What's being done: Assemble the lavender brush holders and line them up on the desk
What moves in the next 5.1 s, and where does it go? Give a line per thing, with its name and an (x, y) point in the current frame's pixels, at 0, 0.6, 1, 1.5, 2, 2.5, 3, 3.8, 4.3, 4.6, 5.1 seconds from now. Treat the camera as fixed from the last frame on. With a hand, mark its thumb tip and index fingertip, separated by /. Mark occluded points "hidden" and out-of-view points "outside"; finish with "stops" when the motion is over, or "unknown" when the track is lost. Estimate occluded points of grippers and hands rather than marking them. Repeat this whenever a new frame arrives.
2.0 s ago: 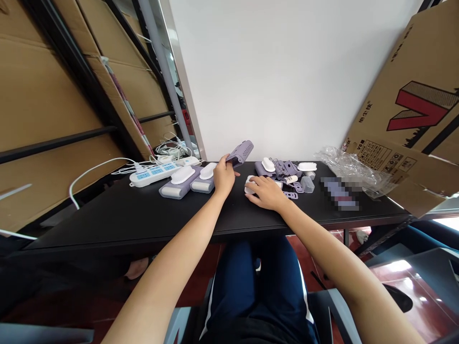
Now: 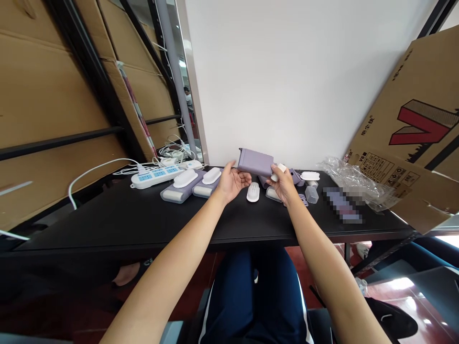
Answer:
large lavender holder body: (255, 162) (240, 161) (252, 172) (252, 173) (252, 174) (252, 175) (252, 174) (244, 168) stops
white roller insert: (278, 171) (277, 166) (274, 168) (267, 172) (265, 172) (264, 172) (264, 173) (250, 161) stops
left hand: (234, 159)/(246, 172) (250, 172)/(241, 155) (249, 183)/(250, 162) (247, 183)/(251, 163) (247, 184)/(250, 164) (247, 182)/(249, 164) (247, 180)/(250, 162) (245, 178)/(237, 161) stops
right hand: (272, 164)/(277, 166) (274, 163)/(274, 164) (274, 163)/(278, 164) (266, 168)/(269, 168) (262, 171)/(267, 168) (262, 172)/(265, 169) (263, 172)/(262, 168) (282, 171)/(277, 172) (273, 183)/(272, 182) (267, 199)/(264, 187) (281, 176)/(278, 175)

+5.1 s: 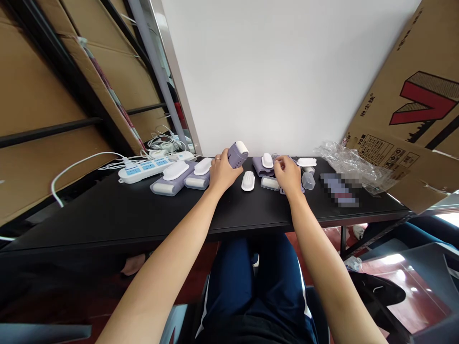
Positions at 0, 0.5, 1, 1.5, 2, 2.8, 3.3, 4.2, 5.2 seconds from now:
large lavender holder body: (236, 156) (237, 156) (242, 159) (244, 161) (244, 160) (236, 151) (221, 156) (241, 156) (238, 159)
white oval brush: (248, 181) (248, 181) (248, 181) (248, 181) (248, 181) (248, 181) (245, 185) (258, 161) (245, 162)
white roller insert: (242, 147) (242, 148) (254, 155) (255, 157) (256, 158) (227, 133) (232, 135) (242, 139) hidden
clear plastic cap: (308, 181) (307, 176) (265, 145) (258, 155) (256, 157) (226, 132) (232, 134) (241, 138) hidden
left hand: (239, 167)/(229, 150) (240, 167)/(230, 150) (242, 170)/(239, 147) (240, 170)/(239, 148) (240, 171)/(239, 149) (233, 147)/(232, 147) (215, 147)/(225, 151) (243, 154)/(242, 148) (238, 153)/(244, 157)
right hand: (276, 163)/(273, 162) (306, 177)/(309, 170) (268, 145)/(270, 139) (254, 156)/(260, 146) (247, 162)/(258, 144) (244, 164)/(243, 162) (246, 177)/(244, 174) (256, 162)/(260, 153) (241, 174)/(244, 153)

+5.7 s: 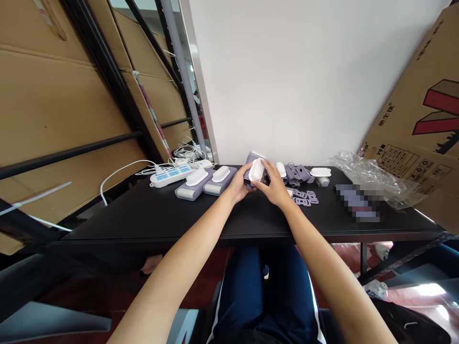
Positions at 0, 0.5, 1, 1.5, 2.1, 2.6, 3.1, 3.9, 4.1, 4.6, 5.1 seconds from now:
large lavender holder body: (254, 167) (254, 170) (257, 171) (241, 165) (242, 165) (234, 165) (253, 179) (255, 190) stops
white oval brush: (257, 171) (258, 170) (259, 168) (238, 156) (238, 156) (230, 158) (254, 172) (255, 183) stops
metal coil spring: hidden hidden hidden hidden hidden hidden hidden (305, 152) (309, 159) (296, 157) (283, 154)
flat lavender slotted plate: hidden hidden hidden hidden hidden hidden hidden hidden (295, 200) (296, 201) (273, 182)
left hand: (252, 163)/(260, 168) (254, 164)/(261, 170) (254, 162)/(264, 167) (233, 156)/(246, 159) (233, 158)/(242, 159) (222, 157)/(234, 158) (249, 164)/(247, 166) (238, 161)/(243, 162) (228, 158)/(234, 158) (234, 159)/(239, 160) (264, 177)/(267, 164)
right hand: (254, 182)/(260, 160) (256, 181)/(262, 159) (256, 178)/(268, 158) (280, 176)/(280, 170) (275, 175)/(272, 171) (292, 175)/(291, 168) (293, 182)/(294, 172) (304, 168)/(303, 161) (302, 169)/(302, 168) (297, 193)/(300, 197) (280, 162)/(282, 173)

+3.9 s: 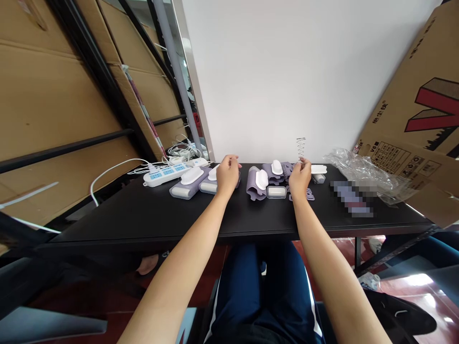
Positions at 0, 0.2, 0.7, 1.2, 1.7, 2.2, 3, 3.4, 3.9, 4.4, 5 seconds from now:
metal coil spring: (301, 150) (305, 156) (293, 154) (279, 152) (264, 156) hidden hidden hidden hidden hidden (262, 164)
flat lavender slotted plate: hidden (292, 197) (293, 198) (270, 180) (242, 157) (250, 163) stops
left hand: (235, 159)/(240, 160) (225, 156)/(230, 156) (230, 157)/(236, 157) (261, 174)/(264, 162) (250, 162)/(253, 159) (251, 167)/(253, 168) (251, 168)/(254, 166) (251, 167)/(254, 166) (251, 168)/(254, 167) (251, 167)/(254, 169) (253, 168)/(255, 172)
right hand: (300, 165)/(300, 159) (299, 167)/(299, 166) (294, 191)/(297, 194) (277, 160)/(279, 171) (267, 164)/(266, 163) (256, 172)/(258, 176) (258, 170)/(260, 176) (258, 170)/(260, 176) (257, 172)/(259, 178) (258, 171)/(260, 177) (262, 167)/(262, 173)

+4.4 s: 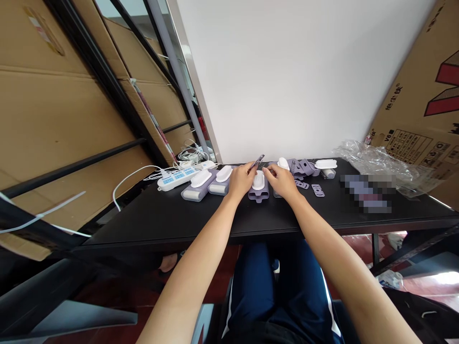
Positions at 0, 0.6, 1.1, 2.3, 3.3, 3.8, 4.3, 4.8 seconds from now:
metal coil spring: hidden (267, 162) hidden hidden (256, 198) (250, 202) stops
flat lavender slotted plate: (257, 162) (259, 162) (257, 161) (261, 163) (258, 165) (261, 167) (261, 169) (264, 172)
left hand: (256, 166)/(259, 168) (258, 167)/(260, 170) (257, 168)/(260, 163) (256, 168)/(263, 159) (256, 167)/(260, 167) (258, 169)/(259, 169) (259, 173)/(260, 174) (262, 176)/(266, 177)

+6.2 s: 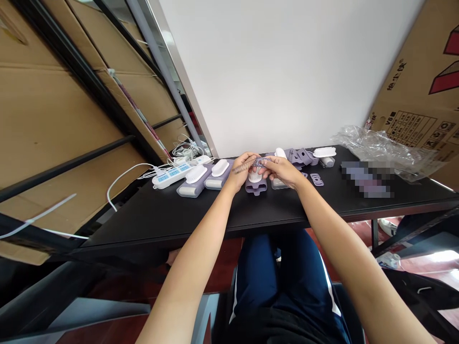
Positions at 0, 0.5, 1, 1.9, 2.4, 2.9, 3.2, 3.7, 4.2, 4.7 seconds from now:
metal coil spring: (243, 167) (267, 143) (267, 135) (267, 143) (271, 151) stops
flat lavender slotted plate: (260, 162) (257, 158) (248, 155) (245, 151) (247, 152) stops
small lavender sleeve: hidden hidden hidden (304, 143) (295, 144) (290, 147) stops
left hand: (258, 157)/(260, 159) (254, 153)/(256, 152) (257, 154)/(253, 152) (253, 151)/(247, 143) (256, 152)/(254, 145) stops
right hand: (259, 161)/(262, 166) (263, 162)/(260, 154) (265, 160)/(260, 154) (304, 144)/(309, 147) (300, 143)/(300, 144) (295, 144)/(296, 147) stops

